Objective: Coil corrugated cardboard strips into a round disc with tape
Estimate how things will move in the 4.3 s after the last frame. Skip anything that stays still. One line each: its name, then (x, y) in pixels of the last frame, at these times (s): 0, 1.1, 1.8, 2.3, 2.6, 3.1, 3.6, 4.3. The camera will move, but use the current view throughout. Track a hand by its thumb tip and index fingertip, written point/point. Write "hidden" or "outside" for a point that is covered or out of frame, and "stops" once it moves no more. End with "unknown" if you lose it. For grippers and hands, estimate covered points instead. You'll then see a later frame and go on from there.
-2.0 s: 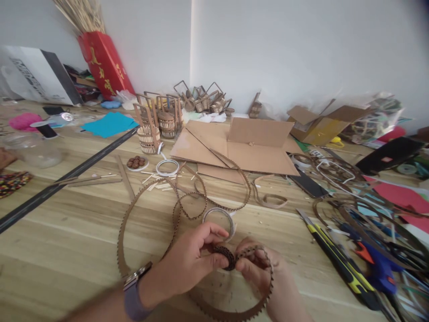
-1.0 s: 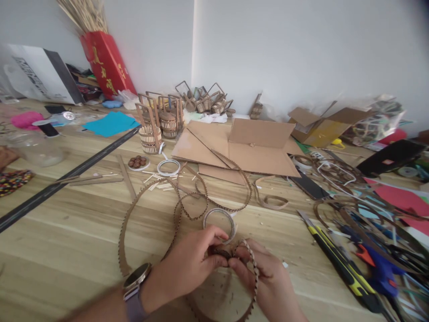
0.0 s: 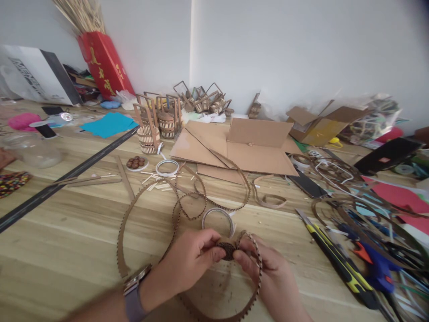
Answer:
coiled corrugated cardboard strip: (227, 250) (228, 252) (227, 260) (230, 253) (229, 254) (226, 258) (239, 248) (229, 250)
left hand: (227, 248)/(218, 258) (227, 254)/(234, 251) (224, 259)/(231, 268) (227, 258)/(230, 263) (226, 254)/(217, 270) (221, 258)/(227, 267) (231, 262)/(232, 262) (227, 250)/(220, 265)
right hand: (232, 249)/(238, 266) (235, 249)/(234, 258) (233, 254)/(224, 254) (237, 247)/(228, 248) (235, 249)/(226, 251) (229, 257)/(221, 259) (242, 238)/(242, 257) (233, 249)/(228, 258)

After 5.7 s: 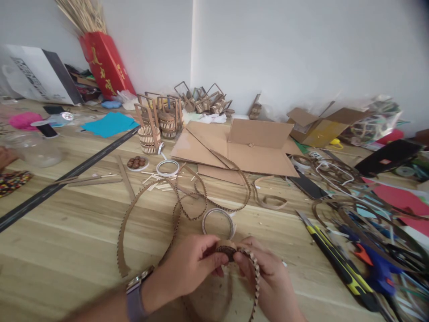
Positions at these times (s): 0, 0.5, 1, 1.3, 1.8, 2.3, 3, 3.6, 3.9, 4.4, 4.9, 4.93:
coiled corrugated cardboard strip: (227, 250) (225, 253) (226, 253) (227, 251) (224, 255) (228, 250) (226, 246) (228, 253) (228, 252) (222, 242) stops
left hand: (229, 256)/(225, 267) (226, 258)/(214, 270) (228, 258)/(220, 265) (227, 254)/(220, 270) (222, 257)/(214, 273) (235, 254)/(233, 257) (232, 248)/(232, 253) (235, 254)/(229, 262) (234, 252)/(229, 259) (229, 243)/(229, 245) stops
right hand: (233, 252)/(233, 272) (232, 253)/(223, 265) (233, 251)/(228, 261) (232, 248)/(229, 263) (229, 252)/(222, 260) (233, 247)/(228, 261) (231, 251)/(226, 233) (256, 237)/(244, 218) (253, 234)/(246, 214) (231, 250)/(227, 246) (230, 249)/(226, 250) (230, 249)/(226, 250)

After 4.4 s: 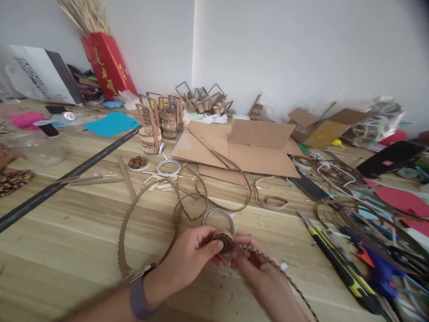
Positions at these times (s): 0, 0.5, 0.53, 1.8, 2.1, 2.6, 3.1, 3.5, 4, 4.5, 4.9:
left hand: (230, 243)/(229, 246) (228, 243)/(229, 246) (228, 243)/(229, 246) (227, 249)/(224, 259) (228, 249)/(219, 263) (227, 250)/(220, 263) (230, 248)/(231, 245) (224, 242)/(227, 251) (223, 243)/(224, 251) (218, 244)/(222, 248) (218, 243)/(222, 246)
right hand: (232, 250)/(228, 247) (231, 249)/(227, 250) (230, 249)/(227, 250) (232, 252)/(225, 257) (234, 254)/(228, 264) (233, 257)/(226, 262) (237, 250)/(231, 251) (235, 251)/(226, 249) (235, 251)/(230, 259) (233, 252)/(226, 256) (231, 251)/(226, 255)

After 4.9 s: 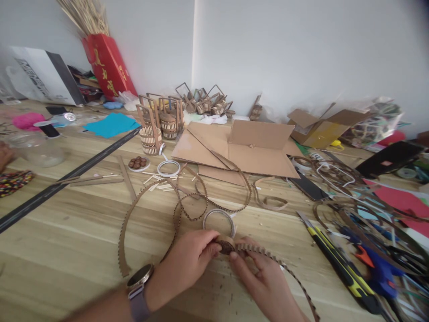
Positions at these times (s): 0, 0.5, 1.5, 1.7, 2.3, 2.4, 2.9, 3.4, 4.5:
left hand: (218, 244)/(222, 246) (217, 245)/(221, 246) (218, 243)/(221, 247) (217, 243)/(220, 246) (220, 245)/(226, 240) (223, 248)/(227, 231) (224, 245)/(229, 234) (219, 244)/(229, 234) (221, 260)/(228, 236)
right hand: (231, 251)/(226, 255) (230, 251)/(227, 262) (233, 250)/(224, 251) (235, 249)/(226, 246) (235, 250)/(227, 249) (236, 248)/(232, 259) (234, 247)/(233, 267) (235, 248)/(226, 243) (226, 248)/(228, 267)

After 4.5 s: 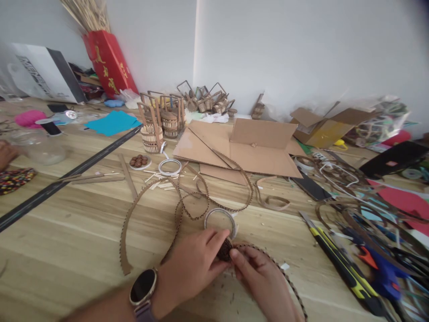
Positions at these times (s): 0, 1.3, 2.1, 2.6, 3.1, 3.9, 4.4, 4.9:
coiled corrugated cardboard strip: (225, 250) (226, 265) (226, 263) (231, 270) (226, 254) (228, 249) (229, 251) (229, 253)
large white tape roll: (221, 224) (226, 228) (226, 226) (228, 229) (223, 225) stops
small piece of white tape: hidden hidden hidden (249, 236) (267, 227) (247, 249) (242, 248) (239, 244)
left hand: (223, 260)/(230, 235) (238, 293)/(240, 257) (236, 288)/(237, 255) (243, 301)/(241, 269) (235, 274)/(235, 246) (243, 267)/(240, 238) (244, 269)/(243, 242) (247, 270)/(240, 242)
right hand: (228, 248)/(229, 266) (243, 240)/(235, 238) (248, 237)/(245, 236) (252, 236)/(253, 241) (267, 226)/(266, 229) (252, 245)/(235, 234) (245, 246)/(233, 234) (239, 250)/(235, 241)

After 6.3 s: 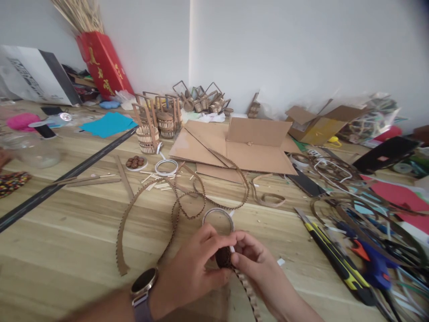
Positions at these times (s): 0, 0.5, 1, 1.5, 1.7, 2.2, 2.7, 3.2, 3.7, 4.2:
coiled corrugated cardboard strip: (224, 256) (223, 252) (223, 252) (220, 246) stops
small piece of white tape: (232, 249) (230, 245) (231, 247) (228, 241) stops
left hand: (232, 273)/(238, 244) (231, 267)/(236, 237) (223, 263)/(234, 237) (219, 256)/(224, 234) (218, 256)/(223, 236) stops
right hand: (230, 254)/(227, 244) (230, 246)/(222, 238) (229, 262)/(222, 238) (232, 244)/(231, 250) (232, 247)/(228, 251) stops

